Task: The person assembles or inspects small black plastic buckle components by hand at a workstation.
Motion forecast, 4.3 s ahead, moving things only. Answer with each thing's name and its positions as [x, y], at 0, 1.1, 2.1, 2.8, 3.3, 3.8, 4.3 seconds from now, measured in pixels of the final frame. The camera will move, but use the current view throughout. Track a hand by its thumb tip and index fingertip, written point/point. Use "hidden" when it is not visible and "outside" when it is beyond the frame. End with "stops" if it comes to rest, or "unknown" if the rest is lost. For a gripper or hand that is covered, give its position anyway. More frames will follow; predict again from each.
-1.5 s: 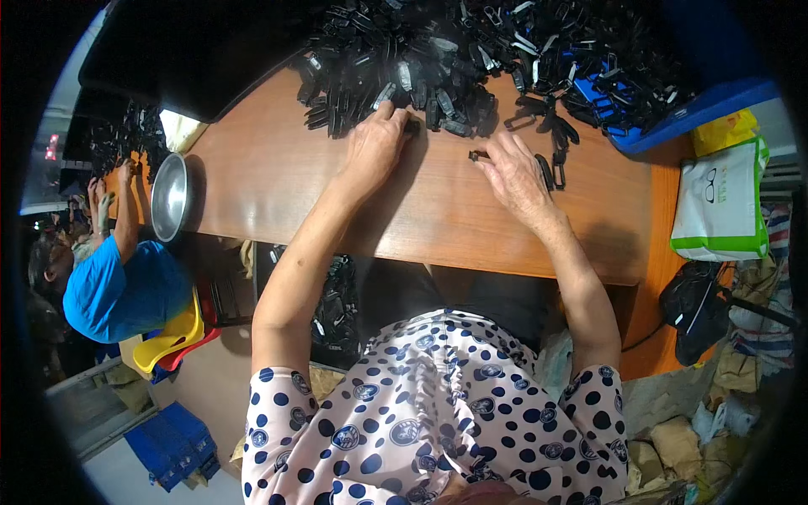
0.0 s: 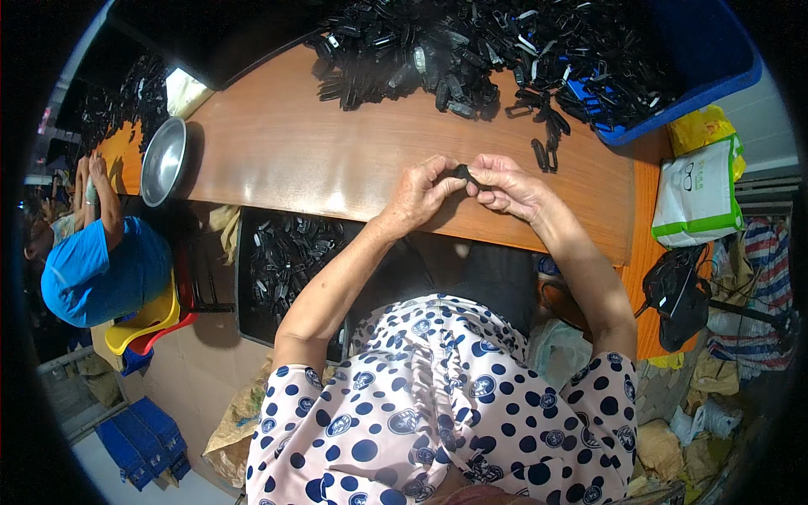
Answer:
black plastic buckle body: [457, 172] [487, 153] [475, 175] [468, 228] [459, 223] hidden hidden
black plastic buckle frame: [471, 178] [495, 158] [489, 172] [470, 234] [462, 229] hidden hidden
black plastic buckle body: hidden hidden hidden hidden hidden [453, 106] [469, 152]
left hand: [460, 185]/[457, 173] [493, 143]/[510, 154] [469, 181]/[465, 174] [474, 236]/[477, 224] [466, 230]/[466, 225] [449, 118]/[458, 107] [470, 163]/[465, 145]
right hand: [471, 171]/[475, 172] [495, 162]/[479, 165] [481, 181]/[479, 165] [466, 248]/[453, 229] [461, 248]/[452, 236] [536, 157]/[541, 149] [530, 162]/[526, 149]

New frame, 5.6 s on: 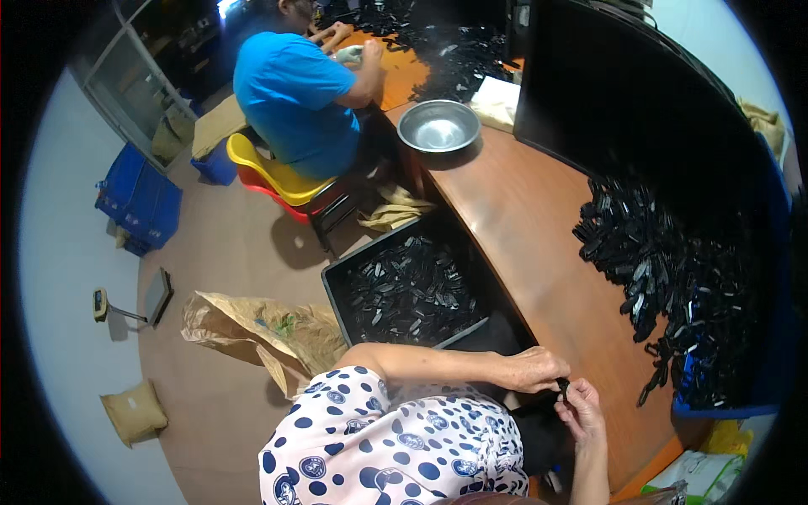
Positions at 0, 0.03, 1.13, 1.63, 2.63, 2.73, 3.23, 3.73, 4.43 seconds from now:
black plastic buckle body: hidden hidden hidden [608, 291] [595, 362] [594, 363] [589, 372] [579, 382] hidden
black plastic buckle frame: hidden hidden [644, 394] [639, 387] [616, 374] [614, 376] [599, 379] [584, 391] hidden
black plastic buckle frame: [654, 345] [654, 345] [654, 345] [654, 345] [654, 345] [654, 345] [654, 345] [654, 345] [621, 338]
left hand: [559, 389]/[558, 378] [558, 386]/[556, 375] [599, 279]/[603, 269] [600, 292]/[607, 286] [586, 368]/[597, 357] [585, 371]/[596, 360] [582, 377]/[592, 368] [572, 389]/[581, 380] [619, 298]/[613, 296]
right hand: [571, 384]/[574, 387] [569, 381]/[572, 385] [636, 394]/[644, 391] [633, 392]/[643, 390] [609, 377]/[619, 365] [609, 378]/[617, 367] [602, 382]/[607, 375] [592, 388]/[580, 383] [618, 350]/[625, 341]

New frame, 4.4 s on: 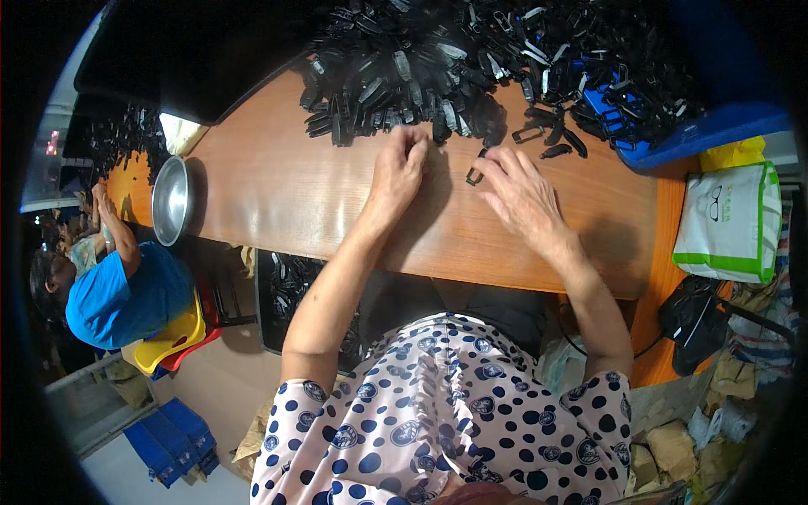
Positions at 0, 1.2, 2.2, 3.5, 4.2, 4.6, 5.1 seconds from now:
black plastic buckle body: [412, 143] [471, 241] [476, 231] hidden hidden hidden hidden
black plastic buckle frame: [478, 169] [485, 255] [485, 248] hidden hidden hidden hidden
black plastic buckle body: hidden hidden hidden [483, 166] [480, 227] [480, 245] [486, 226]
black plastic buckle frame: hidden hidden hidden [517, 166] [498, 234] [492, 247] [497, 241]
left hand: [427, 140]/[423, 141] [468, 251]/[472, 229] [477, 246]/[479, 229] [490, 171]/[489, 151] [476, 242]/[481, 216] [468, 257]/[473, 243] [483, 234]/[490, 222]
right hand: [484, 188]/[483, 171] [491, 245]/[487, 235] [490, 230]/[481, 230] [518, 172]/[517, 155] [510, 234]/[513, 219] [495, 251]/[503, 245] [515, 233]/[473, 233]

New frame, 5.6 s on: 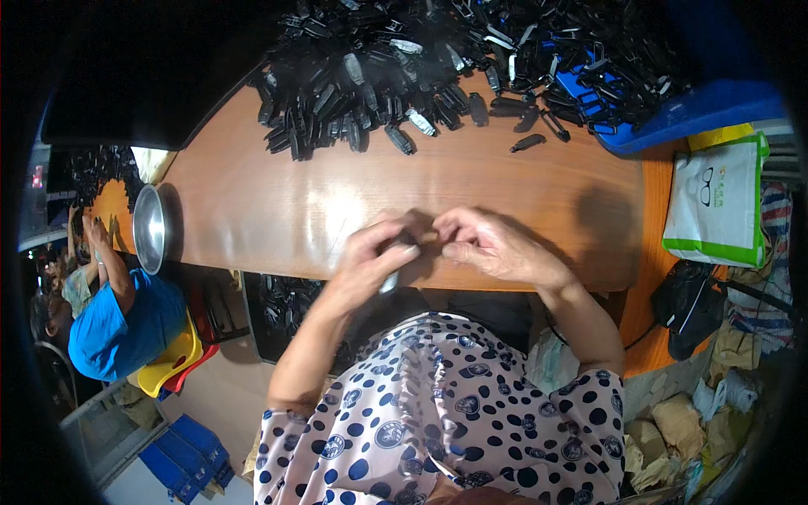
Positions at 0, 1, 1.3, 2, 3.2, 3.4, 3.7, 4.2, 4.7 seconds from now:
black plastic buckle body: [399, 139] [414, 153] [423, 228] [437, 257] hidden hidden hidden hidden hidden
black plastic buckle frame: [528, 143] [489, 188] [448, 244] [449, 259] hidden hidden hidden hidden hidden
black plastic buckle body: [478, 109] [478, 109] [478, 109] [478, 109] [492, 104] [490, 103] [468, 134] [441, 219] [443, 255]
black plastic buckle frame: hidden hidden hidden hidden [521, 115] [519, 118] [528, 140] [463, 228] [455, 258]
left hand: [418, 253]/[417, 235] [418, 169]/[407, 159] [426, 239]/[426, 214] [434, 261]/[434, 242] [486, 111]/[482, 96] [481, 124]/[478, 99] [467, 152]/[464, 130] [442, 238]/[436, 215] [437, 264]/[439, 250]
right hand: [443, 252]/[439, 233] [495, 182]/[488, 173] [459, 240]/[451, 227] [457, 252]/[462, 247] [541, 132]/[530, 118] [537, 127]/[529, 119] [521, 149]/[526, 138] [480, 230]/[483, 214] [462, 257]/[471, 245]

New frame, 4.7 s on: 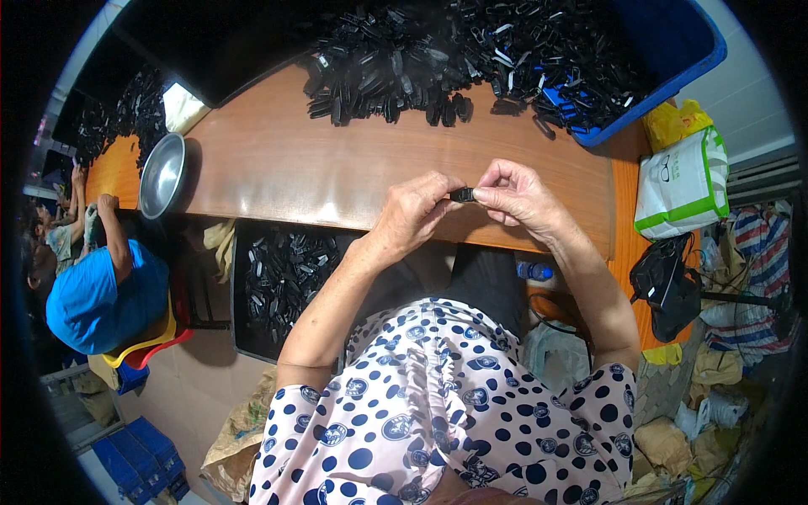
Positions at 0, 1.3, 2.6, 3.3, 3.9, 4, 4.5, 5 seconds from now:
black plastic buckle body: [460, 194] [465, 156] hidden hidden hidden hidden hidden hidden
black plastic buckle frame: [471, 194] [471, 161] hidden hidden hidden hidden hidden hidden
black plastic buckle body: hidden hidden [431, 157] [461, 194] [464, 207] [458, 213] [428, 225] [287, 283]
black plastic buckle frame: [506, 110] [506, 110] [498, 134] [478, 189] [474, 209] [469, 214] [435, 224] [292, 286]
left hand: [455, 201]/[459, 184] [469, 157]/[475, 155] [426, 153]/[430, 138] [469, 208]/[468, 190] [463, 218]/[463, 200] [456, 221]/[454, 205] [431, 234]/[435, 224] [296, 282]/[303, 274]
right hand: [478, 191]/[483, 187] [476, 161]/[454, 166] [504, 140]/[490, 124] [486, 188]/[477, 177] [485, 206]/[482, 204] [473, 210]/[474, 209] [426, 220]/[419, 232] [296, 290]/[299, 293]

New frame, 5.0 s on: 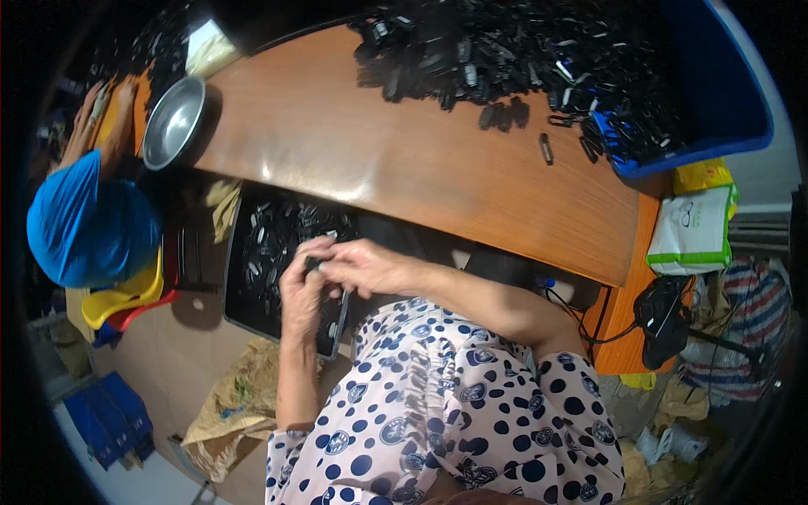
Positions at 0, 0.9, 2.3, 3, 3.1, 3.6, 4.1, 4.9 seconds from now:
black plastic buckle body: [486, 116] [491, 124] [486, 186] [500, 206] [502, 209] [538, 170] hidden hidden
black plastic buckle frame: [545, 149] [544, 147] [504, 191] [508, 209] [509, 212] [537, 187] hidden hidden
black plastic buckle body: hidden hidden hidden hidden hidden hidden [482, 117] [493, 171]
black plastic buckle frame: hidden [592, 151] [592, 151] [592, 151] [592, 151] [592, 151] [591, 142] [539, 176]
left hand: [324, 263]/[330, 255] [483, 132]/[474, 119] [485, 199]/[476, 186] [492, 217]/[496, 198] [496, 220]/[500, 203] [530, 181]/[532, 175] [501, 118]/[492, 120] [495, 184]/[497, 166]
right hand: [324, 272]/[322, 274] [544, 153]/[550, 137] [515, 192]/[510, 184] [512, 207]/[514, 207] [515, 211]/[516, 213] [552, 175]/[516, 179] [571, 158]/[586, 146] [551, 171]/[534, 163]

